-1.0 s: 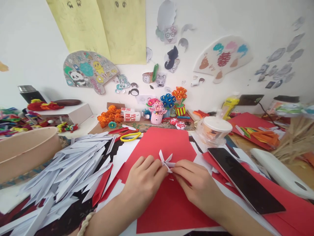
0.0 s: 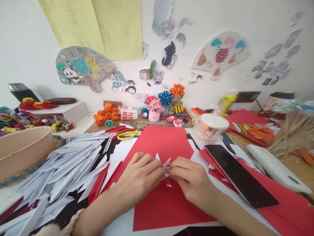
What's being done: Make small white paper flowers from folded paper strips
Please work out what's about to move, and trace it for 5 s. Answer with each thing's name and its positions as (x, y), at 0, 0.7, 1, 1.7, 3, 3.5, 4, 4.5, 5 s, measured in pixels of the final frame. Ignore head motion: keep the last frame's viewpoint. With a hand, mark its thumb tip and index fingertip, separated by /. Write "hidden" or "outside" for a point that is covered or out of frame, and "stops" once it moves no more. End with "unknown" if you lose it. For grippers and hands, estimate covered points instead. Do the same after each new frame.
white and red folded paper flower: (166, 170) (168, 172) (165, 168) (162, 170) (159, 167) (159, 165) (157, 168) (163, 174) (162, 175)
left hand: (163, 173)/(164, 176) (165, 172)/(164, 180) (163, 168)/(161, 175) (160, 167)/(161, 176) (163, 167)/(157, 176) (162, 161)/(156, 173) (161, 162)/(158, 173) (163, 167)/(161, 180) (161, 179)/(160, 177)
right hand: (175, 170)/(170, 184) (164, 172)/(172, 178) (166, 171)/(169, 166) (171, 178)/(174, 188) (167, 182)/(169, 195) (164, 184)/(167, 197) (163, 182)/(170, 197) (165, 179)/(166, 175) (163, 179)/(166, 181)

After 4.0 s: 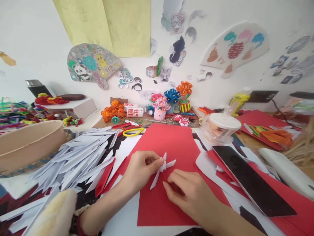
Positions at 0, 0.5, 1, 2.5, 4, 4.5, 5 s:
white and red folded paper flower: (162, 165) (168, 172) (167, 172) (170, 170) (170, 166) (170, 165) (172, 168)
left hand: (167, 159)/(163, 170) (168, 165)/(166, 177) (166, 177)/(165, 174) (163, 171)/(170, 171) (161, 174)/(162, 186) (160, 177)/(164, 188) (161, 171)/(167, 175)
right hand: (168, 180)/(175, 195) (170, 176)/(171, 172) (168, 177)/(171, 179) (174, 174)/(175, 178) (170, 166)/(174, 174) (170, 165)/(173, 172) (177, 161)/(175, 167)

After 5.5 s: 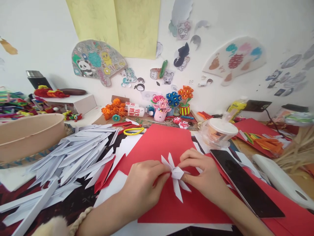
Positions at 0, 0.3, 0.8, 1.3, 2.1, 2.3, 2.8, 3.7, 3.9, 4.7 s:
white and red folded paper flower: (177, 173) (173, 170) (169, 171) (169, 171) (171, 169) (168, 162) (167, 158) (163, 160) stops
left hand: (165, 175)/(173, 176) (164, 172)/(172, 175) (162, 171)/(161, 169) (167, 173)/(171, 168) (173, 183)/(176, 184) (168, 176)/(173, 175) (166, 171)/(169, 173) (166, 179)/(161, 188) (165, 177)/(161, 186) (167, 174)/(167, 182)
right hand: (175, 171)/(177, 175) (174, 172)/(173, 177) (176, 173)/(175, 172) (173, 178)/(174, 177) (175, 172)/(175, 174) (177, 168)/(180, 172) (173, 170)/(171, 171) (172, 174)/(175, 184) (173, 173)/(172, 180) (177, 171)/(173, 178)

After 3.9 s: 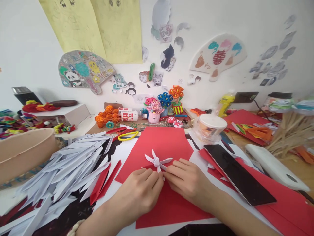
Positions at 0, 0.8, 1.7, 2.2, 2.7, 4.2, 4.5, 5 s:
white and red folded paper flower: (157, 163) (159, 162) (160, 165) (161, 164) (161, 163) (164, 161) (164, 162) (162, 166)
left hand: (159, 180)/(156, 190) (160, 176)/(162, 184) (159, 171)/(159, 179) (162, 173)/(161, 179) (159, 169)/(161, 173) (162, 168)/(165, 169) (162, 168)/(165, 171) (161, 164)/(161, 169)
right hand: (168, 174)/(168, 181) (171, 172)/(168, 180) (170, 173)/(167, 181) (174, 172)/(168, 180) (170, 171)/(168, 176) (170, 174)/(171, 184) (169, 177)/(172, 187) (167, 181)/(169, 190)

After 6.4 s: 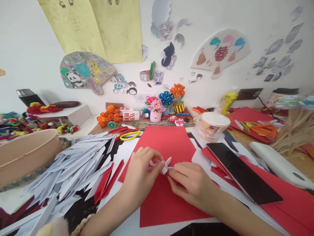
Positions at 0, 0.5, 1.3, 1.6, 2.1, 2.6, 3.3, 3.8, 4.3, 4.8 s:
white and red folded paper flower: (165, 167) (165, 170) (165, 173) (168, 165) (171, 166) (169, 165) (174, 165) (174, 169) (174, 168) (173, 162)
left hand: (161, 161)/(162, 163) (165, 168)/(164, 168) (158, 161)/(156, 166) (172, 186)/(164, 196) (161, 187)/(163, 201) (163, 185)/(163, 198) (168, 169)/(170, 170) (167, 166)/(167, 174) (160, 166)/(166, 171) (166, 172)/(162, 185)
right hand: (173, 176)/(173, 185) (171, 179)/(170, 186) (166, 176)/(171, 178) (169, 169)/(174, 173) (170, 165)/(173, 171) (167, 170)/(174, 172) (173, 164)/(176, 172) (172, 163)/(176, 172) (173, 164)/(178, 171) (170, 162)/(172, 167)

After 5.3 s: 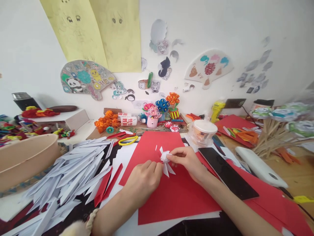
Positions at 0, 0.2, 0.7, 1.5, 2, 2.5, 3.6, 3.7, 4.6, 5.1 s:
white and red folded paper flower: (165, 157) (161, 148) (155, 152) (152, 149) (152, 150) (152, 151) (151, 149) (151, 150) (150, 152) (150, 153)
left hand: (157, 169)/(157, 180) (152, 158)/(153, 168) (143, 161)/(147, 170) (148, 157)/(145, 167) (150, 155)/(147, 160) (152, 157)/(155, 155) (150, 157)/(152, 159) (150, 157)/(153, 159) (149, 161)/(146, 171) (150, 162)/(146, 169)
right hand: (167, 157)/(168, 161) (162, 147)/(164, 150) (155, 155)/(157, 158) (159, 147)/(160, 149) (156, 160)/(153, 155) (157, 158)/(155, 156) (158, 158)/(152, 156) (158, 159)/(152, 156) (158, 162)/(154, 164) (158, 161)/(154, 165)

